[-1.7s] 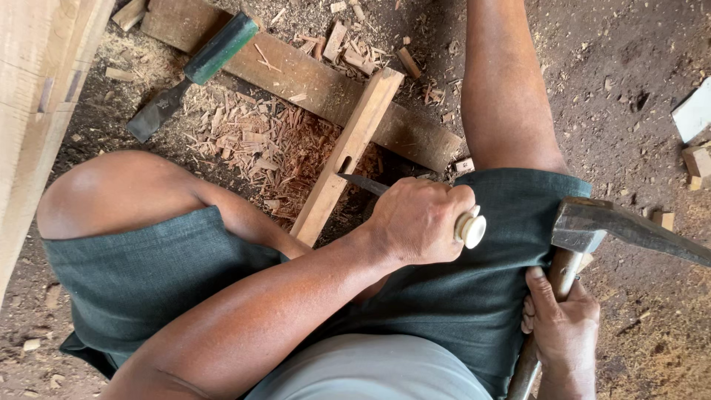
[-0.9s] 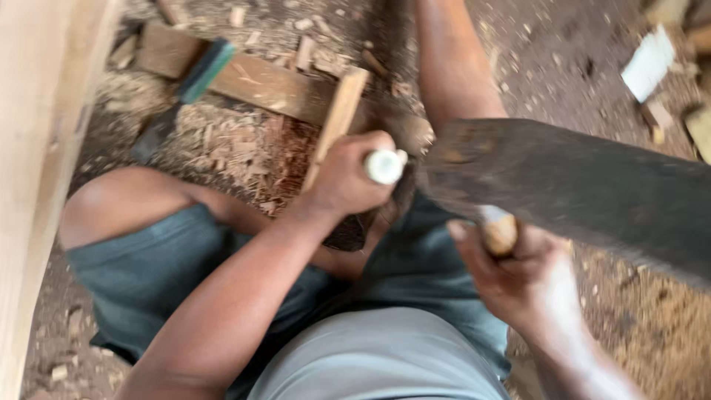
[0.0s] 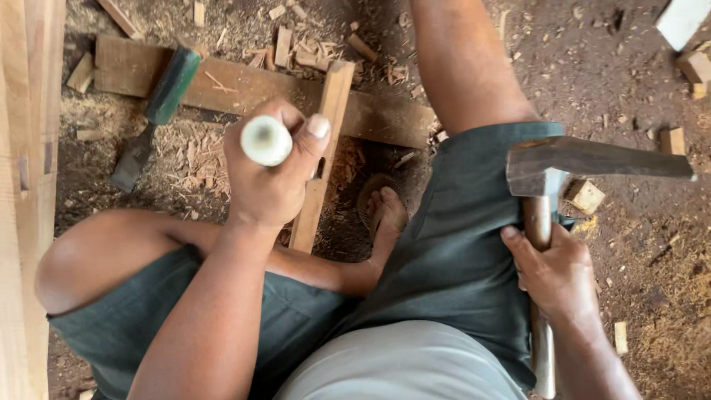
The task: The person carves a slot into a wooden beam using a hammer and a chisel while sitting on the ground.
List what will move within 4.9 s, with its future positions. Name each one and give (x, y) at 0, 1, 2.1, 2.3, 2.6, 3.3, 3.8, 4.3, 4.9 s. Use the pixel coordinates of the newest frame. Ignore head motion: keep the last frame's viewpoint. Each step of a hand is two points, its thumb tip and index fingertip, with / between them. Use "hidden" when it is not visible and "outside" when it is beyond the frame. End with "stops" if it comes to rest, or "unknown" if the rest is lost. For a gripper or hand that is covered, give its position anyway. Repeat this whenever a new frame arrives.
white-handled chisel: (267, 141) (282, 127) (319, 164) (324, 179) (304, 165) (245, 124) (238, 117) (279, 126) (264, 123)
wooden-handled hammer with adze blade: (538, 220) (534, 212) (436, 206) (415, 202) (407, 214) (524, 206) (529, 205) (525, 204) (515, 205)
left hand: (314, 128)/(298, 156) (331, 114)/(313, 139) (372, 151)/(365, 121) (374, 158)/(371, 125) (362, 167)/(363, 153) (297, 101)/(290, 122) (286, 97)/(281, 114) (336, 113)/(312, 140) (324, 105)/(304, 130)
right hand: (507, 230)/(524, 253) (503, 229)/(520, 252) (420, 230)/(451, 221) (433, 239)/(460, 225) (427, 233)/(440, 224) (499, 226)/(515, 235) (499, 224)/(515, 240) (497, 224)/(511, 235) (490, 224)/(502, 231)

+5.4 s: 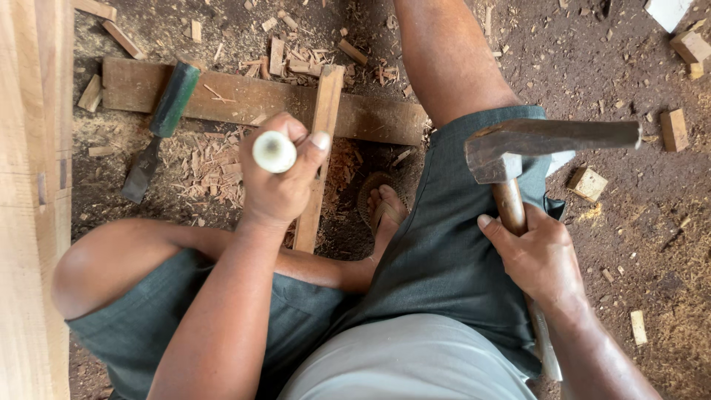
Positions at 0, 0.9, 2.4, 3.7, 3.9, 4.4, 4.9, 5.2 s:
white-handled chisel: (274, 152) hidden (329, 171) (320, 132) (314, 140) (315, 165) (314, 128) (313, 109)
wooden-handled hammer with adze blade: (509, 202) (402, 223) (549, 199) (512, 170) (480, 206) (407, 171) (401, 186) (427, 193)
left hand: (325, 132)/(306, 156) (337, 166)/(341, 152) (342, 182)/(315, 197) (351, 116)/(325, 134) (357, 122)/(341, 131) (356, 146)/(353, 122) (337, 158)/(335, 152) (339, 116)/(329, 125)
right hand: (486, 223)/(504, 225) (427, 258)/(451, 241) (507, 196)/(525, 200) (484, 186)/(505, 187) (436, 192)/(447, 178) (430, 196)/(443, 183) (423, 208)/(431, 197) (439, 217)/(454, 208)

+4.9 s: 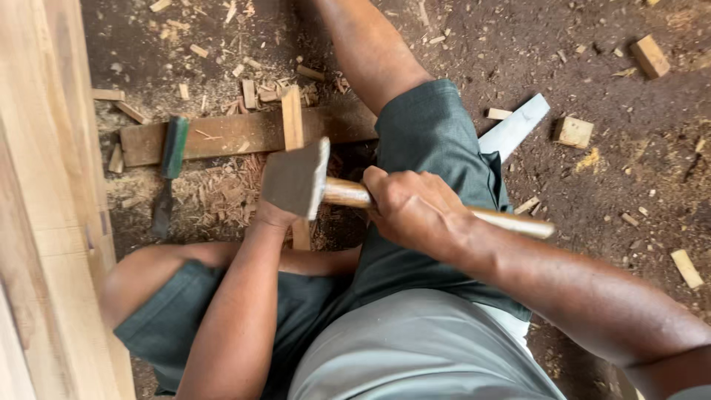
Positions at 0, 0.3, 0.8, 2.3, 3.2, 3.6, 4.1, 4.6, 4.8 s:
white-handled chisel: (284, 167) (283, 152) (240, 151) (253, 127) (260, 125) (252, 125) (267, 124) (281, 125) (261, 123)
wooden-handled hammer with adze blade: (349, 193) (384, 195) (474, 183) (474, 177) stops
left hand: (316, 187)/(313, 181) (305, 152)/(299, 161) (258, 128)/(251, 146) (284, 113)/(280, 133) (286, 113)/(282, 126) (282, 112)/(279, 127) (292, 110)/(287, 126) (308, 117)/(299, 130) (291, 113)/(285, 126)
right hand: (372, 207)/(377, 197) (397, 212)/(410, 202) (452, 200)/(472, 207) (450, 195)/(468, 207) stops

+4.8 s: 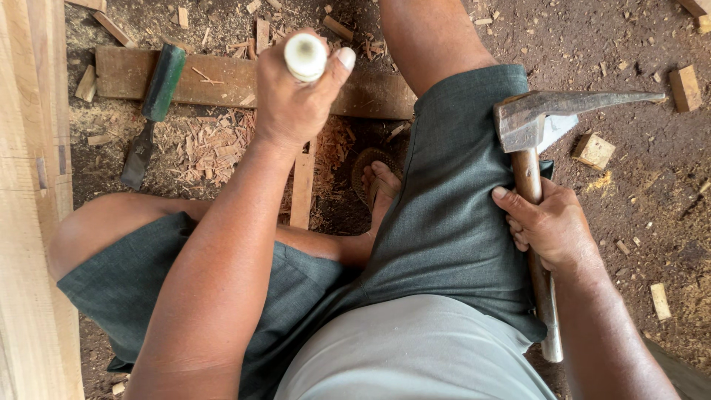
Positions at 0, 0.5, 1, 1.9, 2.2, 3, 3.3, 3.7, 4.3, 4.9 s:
white-handled chisel: (304, 58) (285, 60) (313, 81) (313, 77) (283, 73) (268, 54) (328, 66) (273, 51) (327, 59) (295, 60)
wooden-handled hammer with adze blade: (527, 176) (523, 175) (522, 174) (532, 141) (531, 145) (532, 157) (515, 177) (504, 177) (506, 173) (506, 171)
left hand: (346, 52)/(332, 69) (329, 47)/(319, 67) (350, 72)/(334, 89) (353, 70)/(333, 90) (325, 59)/(313, 81) (314, 36)/(309, 56) (363, 64)/(346, 80) (318, 33)/(312, 56) (366, 60)/(351, 73) (338, 52)/(325, 70)
right hand: (495, 191)/(512, 206) (494, 191)/(508, 205) (489, 191)/(507, 197) (479, 168)/(510, 169) (477, 170)/(510, 174) (493, 180)/(519, 183) (491, 195)/(513, 197) (482, 197)/(503, 195) stops

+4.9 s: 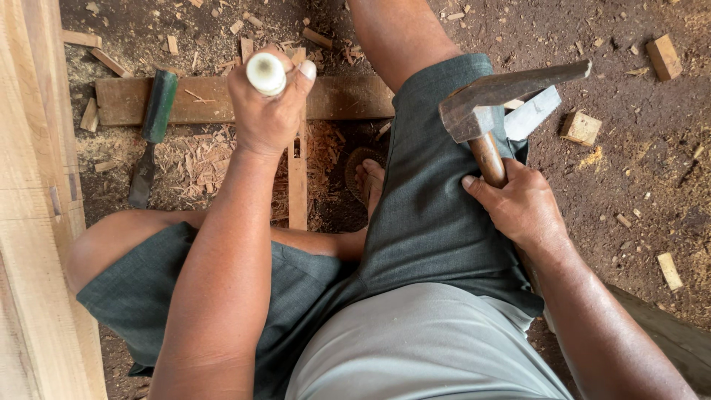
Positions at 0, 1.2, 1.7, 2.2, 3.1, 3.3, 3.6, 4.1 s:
white-handled chisel: (267, 76) (146, 69) (244, 144) (283, 185) (281, 128) (280, 108) (287, 120) (298, 137)
wooden-handled hammer with adze blade: (488, 157) (529, 148) (526, 144) (534, 134) (511, 141) (511, 132) (361, 152) (398, 160)
left hand: (307, 63)/(297, 82) (281, 51)/(272, 57) (284, 121)/(258, 130) (313, 149)/(300, 161) (321, 115)/(307, 115) (317, 103)/(304, 107) (323, 121)/(315, 109) (333, 131)/(322, 122)
right hand: (467, 183)/(488, 176) (507, 166)/(530, 175) (501, 162)/(517, 176) (505, 152)/(516, 162) (485, 158)/(504, 165) (476, 172)/(497, 166) (368, 153)/(402, 141) (378, 169)/(402, 166)

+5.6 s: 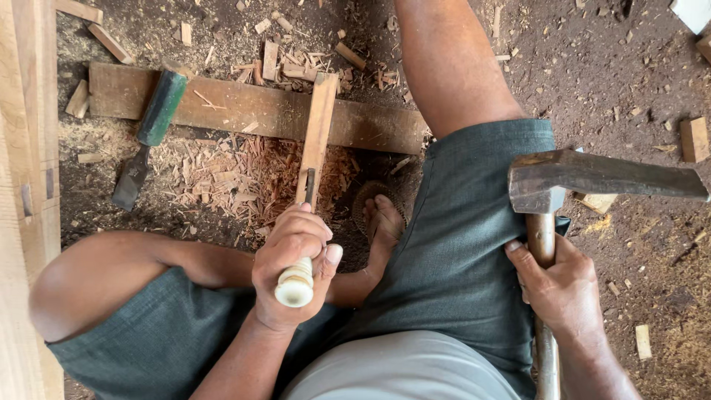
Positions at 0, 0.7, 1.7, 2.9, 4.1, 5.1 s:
white-handled chisel: (297, 278) (313, 223) (310, 208) (305, 270) (292, 258) hidden
wooden-handled hammer with adze blade: (540, 234) (531, 242) (454, 329) (531, 214) (531, 213) (385, 269)
left hand: (339, 246)/(320, 254) (357, 211)/(340, 214) (353, 211)/(349, 191) (341, 241)/(324, 248) (335, 236)/(316, 241) (333, 206)/(331, 201)
right hand: (512, 245)/(524, 260) (505, 257)/(522, 259) (417, 347)/(431, 322) (502, 226)/(516, 234) (502, 226)/(515, 239) (413, 293)/(435, 280)

